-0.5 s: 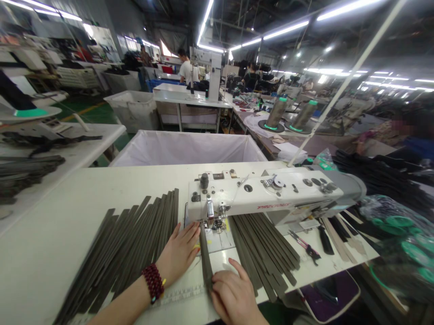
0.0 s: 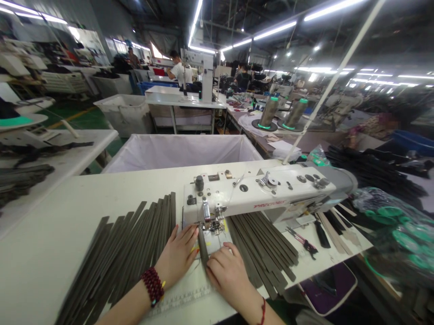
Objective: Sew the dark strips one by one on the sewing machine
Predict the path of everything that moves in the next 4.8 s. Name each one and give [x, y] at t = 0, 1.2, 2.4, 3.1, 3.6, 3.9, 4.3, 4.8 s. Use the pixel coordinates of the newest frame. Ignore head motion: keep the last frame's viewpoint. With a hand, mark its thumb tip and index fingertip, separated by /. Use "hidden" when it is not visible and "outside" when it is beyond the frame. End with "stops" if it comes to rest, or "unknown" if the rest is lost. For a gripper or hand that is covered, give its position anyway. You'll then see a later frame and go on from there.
dark olive fabric strip: [201, 237] [200, 226] [195, 286] [206, 274] [204, 270] [203, 255] [201, 242] [200, 233]
left hand: [196, 247]/[201, 232] [194, 243]/[199, 231] [197, 264]/[195, 270] [194, 253]/[201, 237] [195, 252]/[201, 236] [195, 248]/[201, 232] stops
right hand: [209, 264]/[210, 268] [207, 271]/[208, 275] outside [217, 314]/[207, 309] [222, 310]/[215, 315] [219, 291]/[214, 295] [212, 269]/[210, 272] [206, 251]/[208, 255]

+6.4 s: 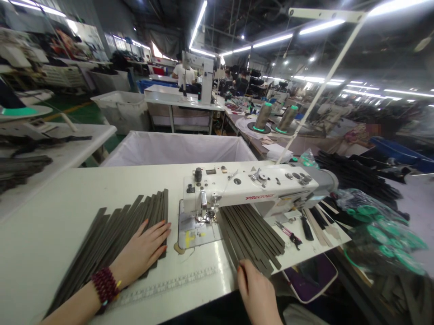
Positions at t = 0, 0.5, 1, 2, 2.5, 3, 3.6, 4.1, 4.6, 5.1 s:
dark olive fabric strip: [230, 246] [207, 272] [201, 262] [200, 255] [198, 238] [197, 228] [195, 221] [179, 208] [162, 194] [183, 265]
left hand: [167, 246]/[176, 233] [192, 246]/[198, 246] [191, 247]/[196, 234] [191, 242]/[197, 227] [191, 239]/[196, 224] stops

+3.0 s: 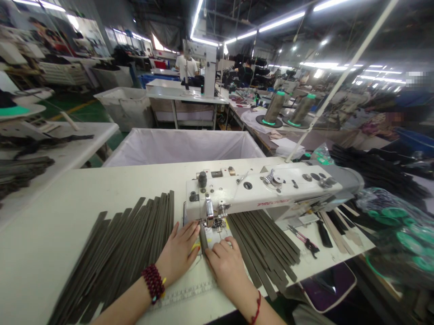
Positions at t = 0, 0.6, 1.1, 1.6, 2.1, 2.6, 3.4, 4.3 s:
dark olive fabric strip: [203, 234] [201, 226] [183, 212] [164, 197] [188, 279] [204, 270] [206, 261] [203, 235]
right hand: [209, 253]/[208, 255] [207, 238]/[205, 236] [216, 274]/[211, 268] [219, 282]/[212, 277] outside [206, 315]/[200, 310] [224, 296]/[212, 293] [211, 253]/[209, 255]

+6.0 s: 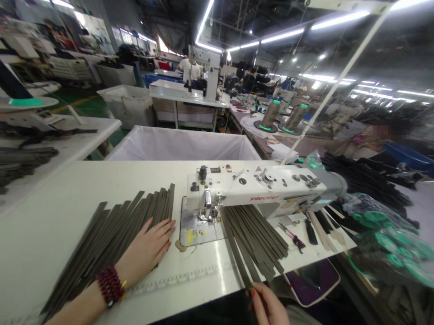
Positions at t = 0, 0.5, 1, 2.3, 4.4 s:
dark olive fabric strip: [236, 255] [203, 272] [201, 260] [199, 228] [189, 260]
left hand: [170, 242]/[180, 232] [190, 245]/[200, 232] [190, 237]/[199, 225] [193, 233]/[197, 222] [189, 242]/[189, 245]

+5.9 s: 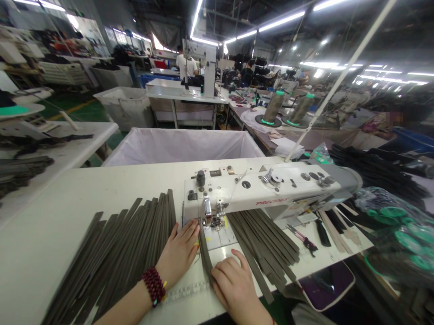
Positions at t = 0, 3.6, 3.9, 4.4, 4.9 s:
dark olive fabric strip: hidden [205, 269] [205, 259] [203, 240] [201, 229]
right hand: [217, 275]/[211, 274] [222, 318]/[211, 312] [222, 294]/[215, 293] [212, 264]/[209, 264] [206, 243]/[206, 246]

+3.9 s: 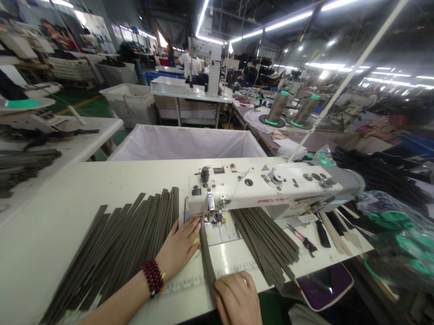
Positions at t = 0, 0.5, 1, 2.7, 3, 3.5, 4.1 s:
dark olive fabric strip: [206, 254] [204, 235] [202, 225] [138, 263] [196, 269] [205, 261] [205, 257]
left hand: [197, 242]/[202, 225] [196, 237]/[201, 223] [196, 236]/[201, 223] [156, 252]/[152, 248] [192, 247]/[193, 242] [194, 243]/[202, 229] [196, 241]/[203, 227]
right hand: [222, 288]/[215, 286] [213, 259]/[210, 259] [207, 239]/[207, 241] [190, 319]/[188, 306] [202, 319]/[196, 315] [213, 304]/[204, 301] [220, 294]/[212, 294]

